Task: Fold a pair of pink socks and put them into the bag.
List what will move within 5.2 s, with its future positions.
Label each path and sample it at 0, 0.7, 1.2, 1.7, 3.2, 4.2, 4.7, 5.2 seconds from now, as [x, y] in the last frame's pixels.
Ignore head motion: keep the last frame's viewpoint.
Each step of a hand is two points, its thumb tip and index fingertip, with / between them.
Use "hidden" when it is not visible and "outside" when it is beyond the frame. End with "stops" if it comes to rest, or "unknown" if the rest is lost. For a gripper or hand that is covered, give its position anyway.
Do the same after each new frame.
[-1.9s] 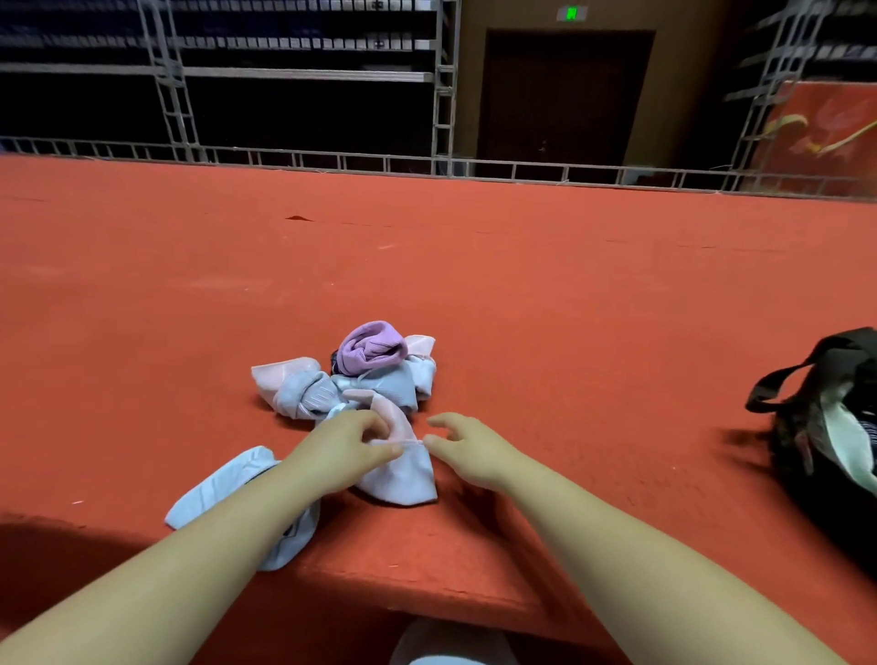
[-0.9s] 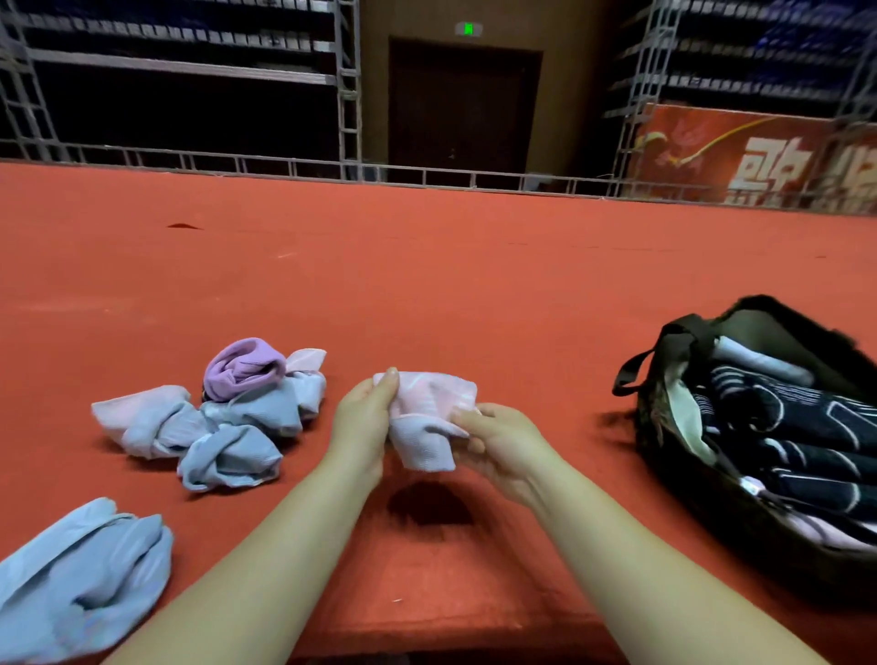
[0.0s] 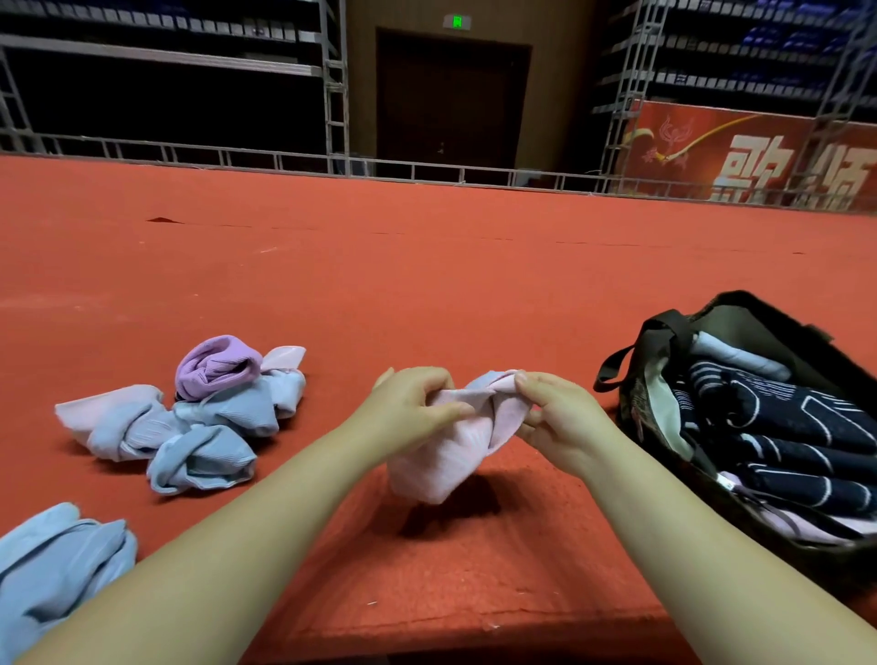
pink sock: [459, 436] [443, 424] [475, 471] [506, 490] [436, 478] [464, 325] [424, 461] [426, 488]
left hand: [474, 405]/[440, 411] [412, 398]/[407, 407] [476, 377]/[478, 366] [449, 338]/[471, 352] [439, 311]/[436, 336] [422, 250]/[423, 250] unknown
right hand: [509, 378]/[491, 390] [508, 350]/[487, 367] [473, 339]/[465, 357] [504, 343]/[497, 369] [500, 363]/[528, 372] [487, 241]/[494, 246] [449, 457]/[450, 457] [444, 446]/[457, 447]

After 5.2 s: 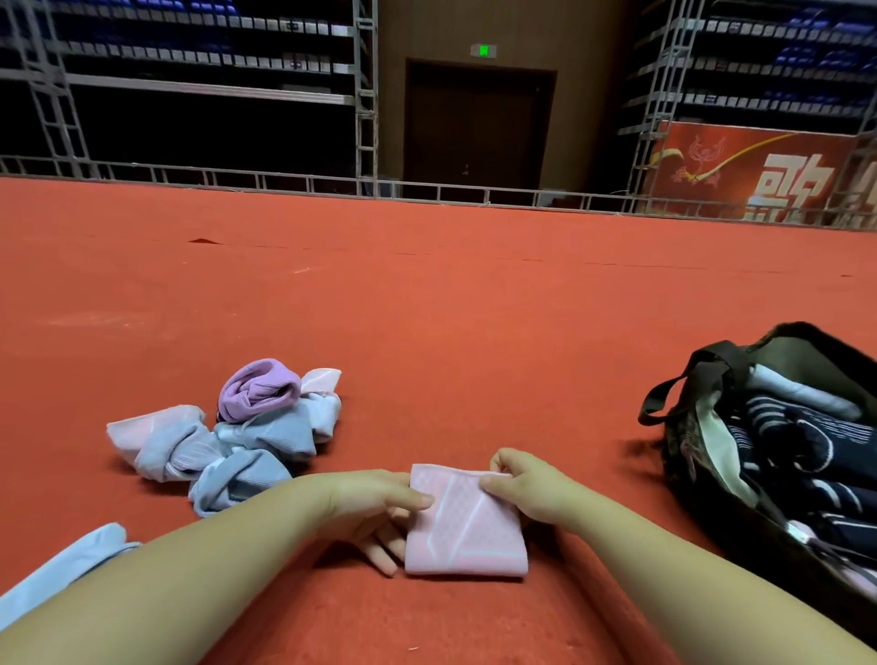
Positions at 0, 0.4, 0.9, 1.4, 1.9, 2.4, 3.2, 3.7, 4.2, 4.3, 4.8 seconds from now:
pink sock: [465, 524] [462, 520] [464, 513] [468, 517] [464, 528] [465, 538] [747, 491] [790, 385] [761, 407] [768, 403] [794, 389]
left hand: [434, 508]/[442, 502] [423, 504]/[415, 445] [435, 514]/[454, 498] [445, 555]/[429, 530] [439, 517]/[417, 532] [456, 516]/[430, 510] [745, 476]/[737, 448] [799, 378]/[798, 342] [836, 422]/[787, 396] [837, 421]/[793, 396] [573, 443]/[577, 449]
right hand: [482, 480]/[496, 481] [472, 481]/[489, 469] [488, 577]/[479, 534] [508, 510]/[505, 516] [488, 493]/[498, 478] [476, 503]/[488, 510] outside outside [847, 419]/[823, 413] [846, 412]/[820, 407] [594, 422]/[591, 397]

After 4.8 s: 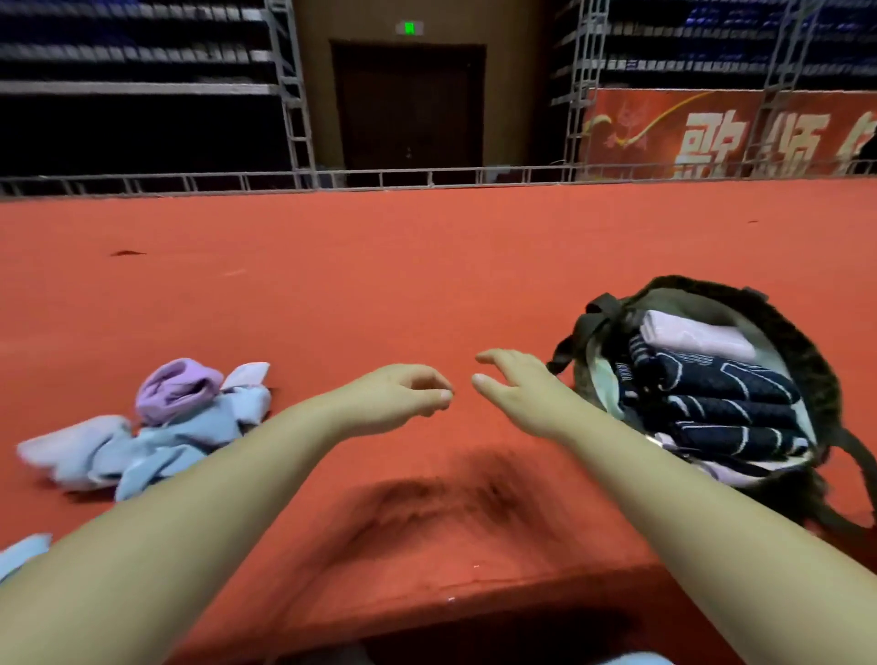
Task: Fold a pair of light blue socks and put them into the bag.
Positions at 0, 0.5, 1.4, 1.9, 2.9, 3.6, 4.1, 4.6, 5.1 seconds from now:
light blue sock: [21, 554] [21, 554] [213, 489] [282, 492] [302, 475] [311, 454] [324, 443] [327, 465] [316, 451]
left hand: [449, 397]/[455, 402] [103, 537]/[113, 534] [219, 415]/[241, 423] [317, 446]/[313, 418] [253, 399]/[266, 439] [305, 410]/[298, 430] [272, 420]/[293, 423] [268, 408]/[276, 429] [245, 407]/[252, 427]
right hand: [471, 377]/[475, 355] [219, 496]/[233, 466] [249, 440]/[254, 442] [326, 418]/[304, 442] [362, 411]/[355, 429] [345, 397]/[323, 421] [384, 384]/[372, 403] [403, 399]/[403, 420] [392, 425]/[373, 428]

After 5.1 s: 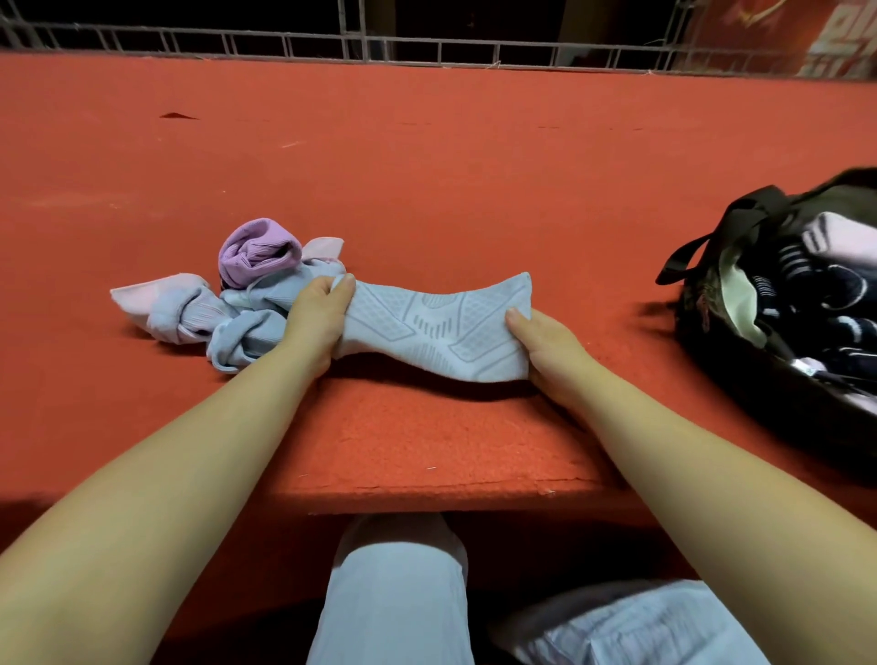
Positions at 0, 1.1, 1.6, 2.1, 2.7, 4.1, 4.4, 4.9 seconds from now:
light blue sock: [436, 326] [462, 328] [511, 136] [508, 348] [488, 332] [487, 334] [481, 344] [609, 303]
left hand: [348, 275]/[355, 297] [473, 265]/[468, 250] [492, 105]/[481, 103] [482, 372]/[477, 378] [445, 303]/[443, 293] [462, 340]/[456, 327] [465, 336]/[438, 333] [560, 287]/[542, 256]
right hand: [504, 312]/[482, 314] [509, 269]/[515, 284] [534, 104]/[555, 104] [508, 347]/[528, 350] [529, 329]/[534, 308] [509, 331]/[518, 333] [500, 330]/[522, 338] [629, 296]/[644, 272]

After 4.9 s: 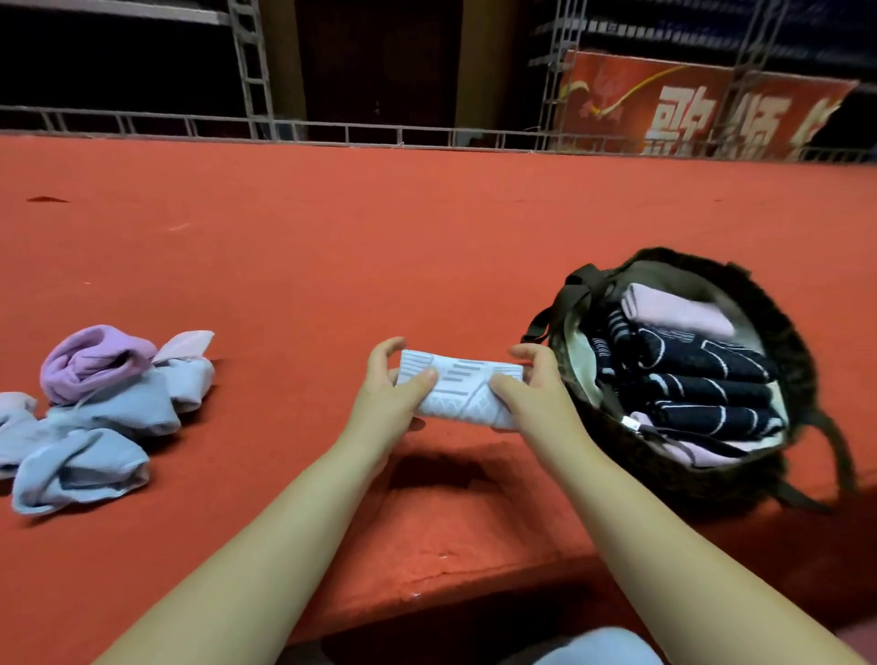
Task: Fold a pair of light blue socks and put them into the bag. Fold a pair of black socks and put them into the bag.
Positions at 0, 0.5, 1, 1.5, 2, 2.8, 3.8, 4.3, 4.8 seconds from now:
light blue sock: [460, 388] [753, 340] [711, 265] [694, 273] [668, 277] stops
black patterned sock with purple lining: [95, 362] [95, 362] [95, 362] [95, 362] [95, 362] [95, 362] [151, 344] [293, 337] [336, 368]
dark olive bag: [682, 377] [682, 377] [682, 377] [663, 413] [659, 408] [625, 362] stops
left hand: [431, 367]/[412, 339] [681, 320]/[664, 289] [653, 268]/[655, 255] [667, 254]/[645, 251] [660, 231]/[648, 242] [383, 364]/[387, 373] [171, 357]/[150, 368] [301, 309]/[298, 310] [334, 366]/[325, 317]
right hand: [490, 373]/[505, 346] [776, 329]/[807, 326] [717, 280]/[714, 270] [656, 300]/[653, 305] [662, 277]/[630, 287] [409, 345]/[420, 353] [259, 390]/[265, 400] [310, 305]/[300, 306] [349, 331]/[335, 329]

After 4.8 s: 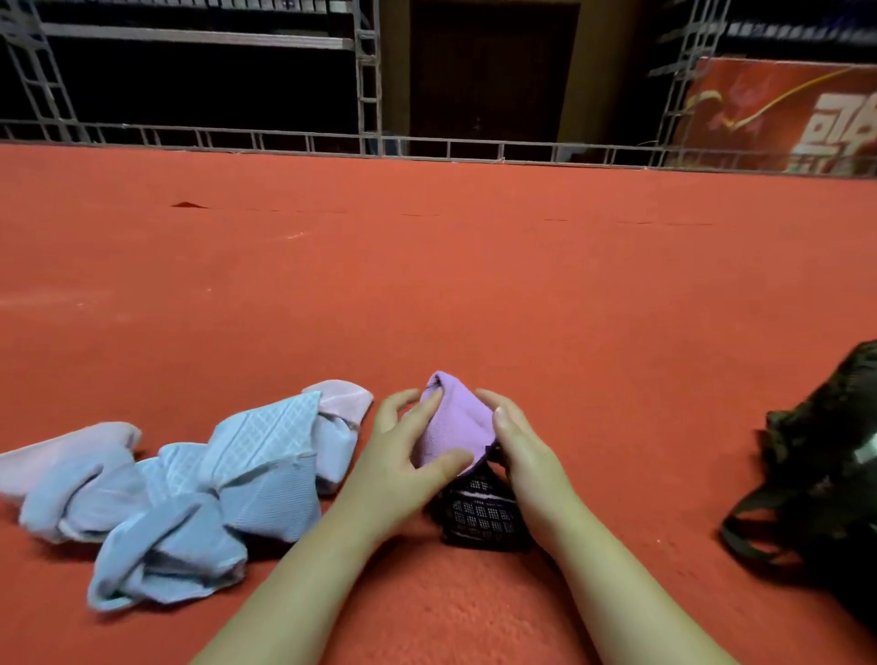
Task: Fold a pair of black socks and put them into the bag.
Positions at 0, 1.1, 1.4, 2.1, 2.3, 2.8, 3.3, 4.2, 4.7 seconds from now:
black patterned sock with purple lining: [466, 457] [468, 471] [475, 499] [483, 556] [493, 555] [494, 480] hidden [520, 433] [485, 498]
left hand: [470, 462]/[454, 381] [352, 381]/[395, 388] [371, 384]/[399, 400] [430, 437]/[419, 438] [412, 393]/[409, 420] [540, 156]/[538, 173] unknown
right hand: [485, 405]/[462, 395] [533, 486]/[489, 412] [508, 456]/[471, 460] [512, 394]/[519, 436] [522, 435]/[524, 449] [623, 230]/[624, 264] unknown

